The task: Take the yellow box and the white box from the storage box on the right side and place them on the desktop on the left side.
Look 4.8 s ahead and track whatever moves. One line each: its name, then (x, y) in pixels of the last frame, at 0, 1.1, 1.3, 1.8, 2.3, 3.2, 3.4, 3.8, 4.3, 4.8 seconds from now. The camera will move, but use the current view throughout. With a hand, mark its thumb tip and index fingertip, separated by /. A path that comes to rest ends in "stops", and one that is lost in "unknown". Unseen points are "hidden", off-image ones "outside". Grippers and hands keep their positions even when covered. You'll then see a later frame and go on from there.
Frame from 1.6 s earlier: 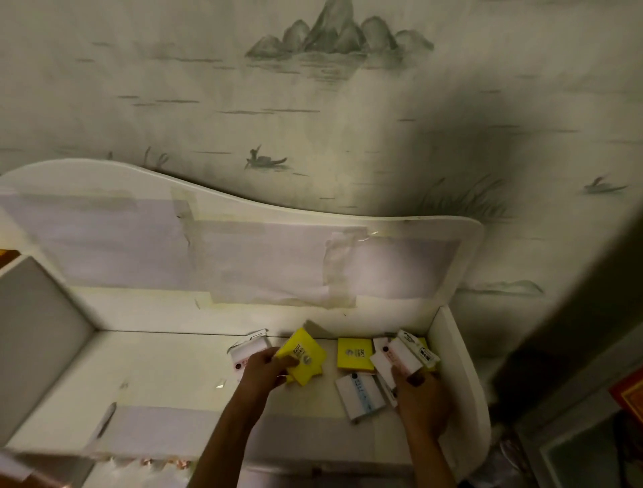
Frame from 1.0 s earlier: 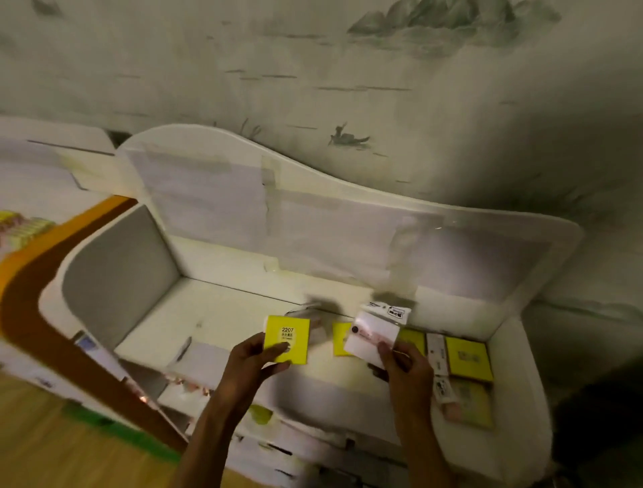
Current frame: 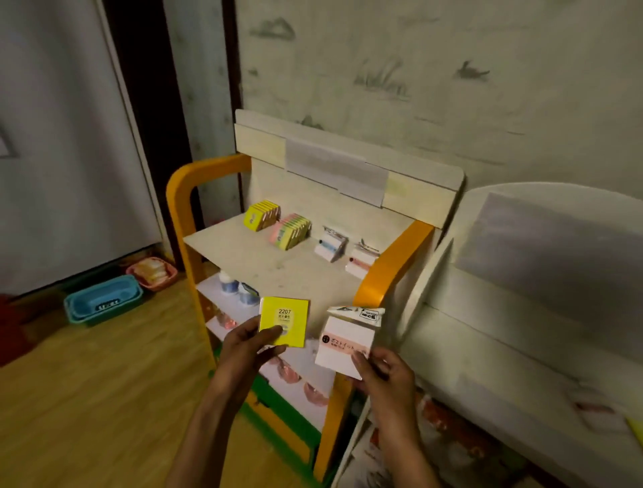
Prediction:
yellow box: (284, 321) (220, 216) (232, 220) (244, 219) stops
white pack with pink label: (346, 344) (275, 235) (283, 234) (285, 236) (284, 235) (310, 252) (328, 260) (360, 276) (361, 272) (362, 270)
left hand: (279, 329)/(283, 320) (216, 217)/(216, 216) (228, 221)/(226, 222) (242, 217)/(240, 216) (245, 216)/(242, 219) (260, 221)/(268, 219) (272, 230)/(280, 227) (291, 248)/(298, 240) (295, 258)/(299, 251) (286, 255)/(290, 248)
right hand: (353, 356)/(360, 352) (273, 234)/(275, 230) (277, 231)/(280, 227) (276, 230)/(279, 230) (273, 229)/(277, 228) (299, 245)/(302, 244) (317, 255)/(321, 253) (353, 272)/(361, 272) (357, 268)/(362, 268) (357, 266)/(364, 265)

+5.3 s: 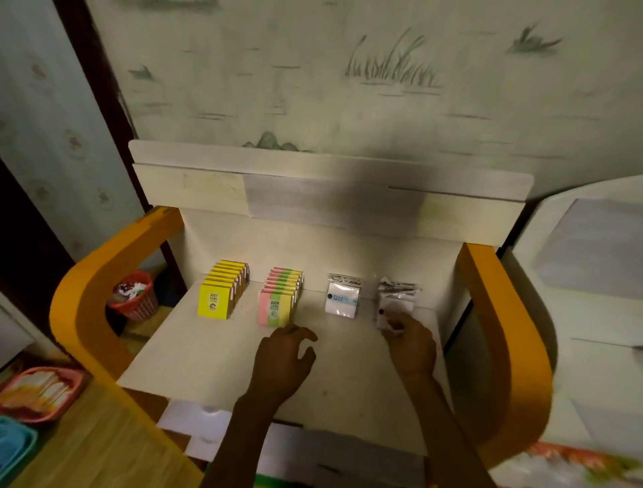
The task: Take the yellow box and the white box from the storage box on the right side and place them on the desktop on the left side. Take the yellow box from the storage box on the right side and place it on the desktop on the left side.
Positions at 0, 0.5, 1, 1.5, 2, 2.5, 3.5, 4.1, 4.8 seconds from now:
left hand: (315, 348)/(317, 338) (374, 432)/(372, 392) outside outside outside outside outside outside outside
right hand: (384, 329)/(389, 316) (396, 431)/(407, 406) outside outside outside outside outside outside outside

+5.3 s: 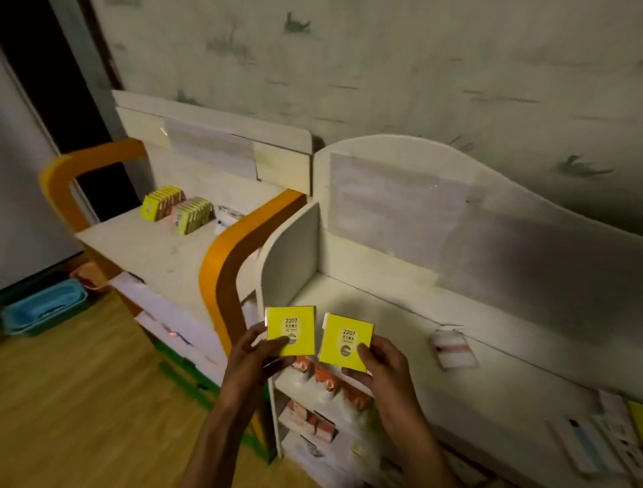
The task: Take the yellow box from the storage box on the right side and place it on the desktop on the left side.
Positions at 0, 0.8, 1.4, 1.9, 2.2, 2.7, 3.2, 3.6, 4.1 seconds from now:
yellow box: (291, 331) (5, 278) (42, 201) (90, 188) (101, 183) (103, 180) (96, 173) (96, 173) hidden
yellow box: (346, 342) (109, 280) (112, 206) (122, 196) (122, 186) (116, 189) (117, 190) (111, 191) (106, 188)
left hand: (286, 341)/(284, 327) (30, 292)/(33, 284) (58, 225)/(61, 218) (117, 214)/(116, 207) (133, 211)/(131, 206) (139, 206)/(140, 206) (135, 209)/(136, 204) (128, 211)/(134, 200) (123, 208)/(131, 198)
right hand: (359, 347)/(355, 343) (124, 290)/(127, 281) (123, 216)/(129, 212) (135, 211)/(144, 210) (136, 205)/(148, 204) (136, 211)/(145, 209) stops

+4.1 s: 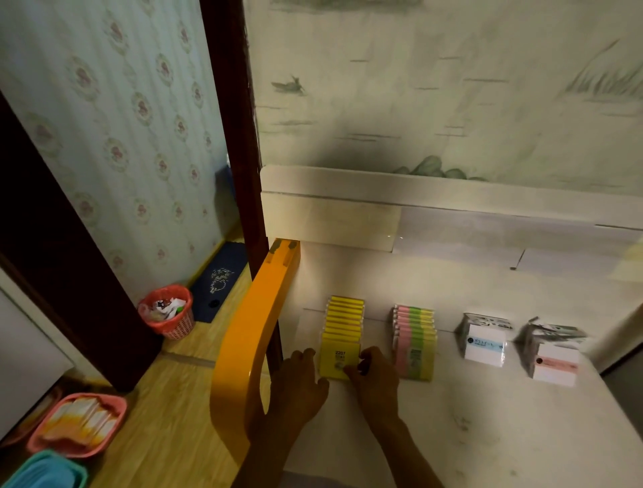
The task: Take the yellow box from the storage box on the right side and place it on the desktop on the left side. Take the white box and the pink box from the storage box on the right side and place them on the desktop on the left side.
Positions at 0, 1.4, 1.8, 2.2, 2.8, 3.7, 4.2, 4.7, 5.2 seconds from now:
left hand: (326, 371)/(314, 343) outside outside outside outside outside outside outside outside
right hand: (345, 367)/(357, 362) outside outside outside outside outside outside outside outside

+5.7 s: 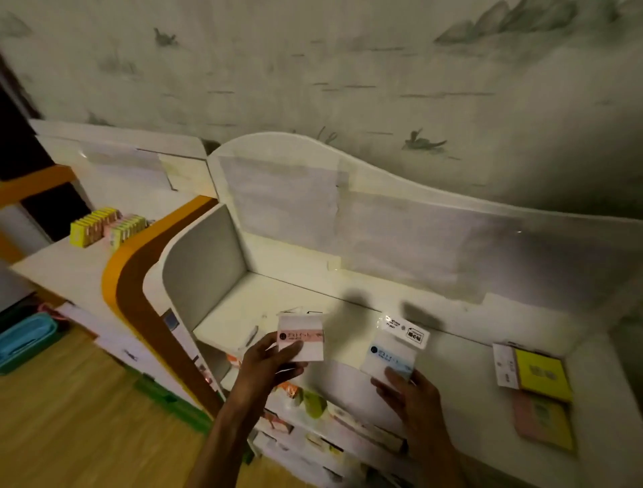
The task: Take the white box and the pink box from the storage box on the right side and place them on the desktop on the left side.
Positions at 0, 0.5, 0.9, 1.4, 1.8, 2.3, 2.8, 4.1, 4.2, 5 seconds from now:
white pack with pink label: (301, 336) (157, 355) outside outside (7, 264) (67, 239) (92, 232) (148, 243) (163, 248) (183, 257)
white pack with blue label: (393, 354) (255, 349) (87, 346) (56, 308) (101, 263) (143, 245) (155, 241) stops
left hand: (298, 346)/(297, 335) (143, 376)/(147, 356) outside outside outside (52, 244)/(57, 235) (77, 233)/(83, 227) (128, 240)/(134, 234) (127, 243)/(137, 234) (122, 249)/(131, 241)
right hand: (385, 375)/(388, 364) (235, 380)/(244, 363) (55, 374)/(74, 355) (29, 325)/(47, 311) (86, 272)/(94, 268) (132, 254)/(138, 252) (144, 246)/(158, 237) (143, 248)/(147, 239) (154, 254)/(159, 244) (175, 257)/(180, 255)

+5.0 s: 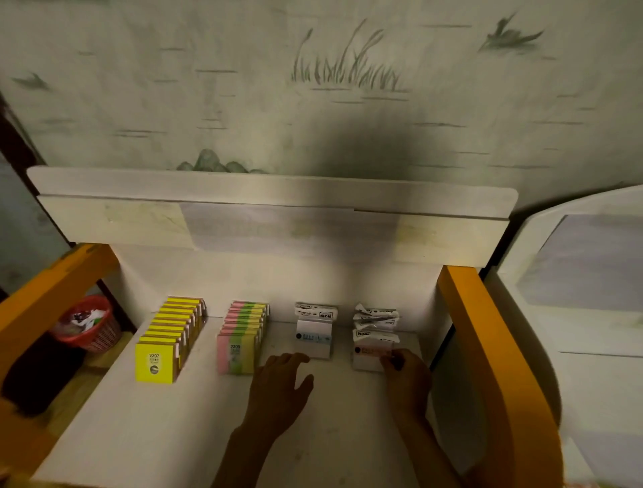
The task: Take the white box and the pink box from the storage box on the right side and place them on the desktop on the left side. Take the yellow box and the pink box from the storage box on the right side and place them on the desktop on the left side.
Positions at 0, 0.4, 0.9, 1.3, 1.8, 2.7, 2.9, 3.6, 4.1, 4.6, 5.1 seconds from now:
white pack with pink label: (374, 350) (371, 355) (368, 387) (368, 387) (368, 387) hidden hidden hidden hidden hidden hidden
left hand: (314, 372)/(311, 352) (316, 380)/(312, 364) (310, 425)/(304, 402) outside/(331, 474) outside outside outside outside outside outside outside
right hand: (382, 357)/(385, 351) (383, 360)/(389, 358) (358, 405)/(364, 382) outside/(371, 464) outside outside outside outside outside outside outside

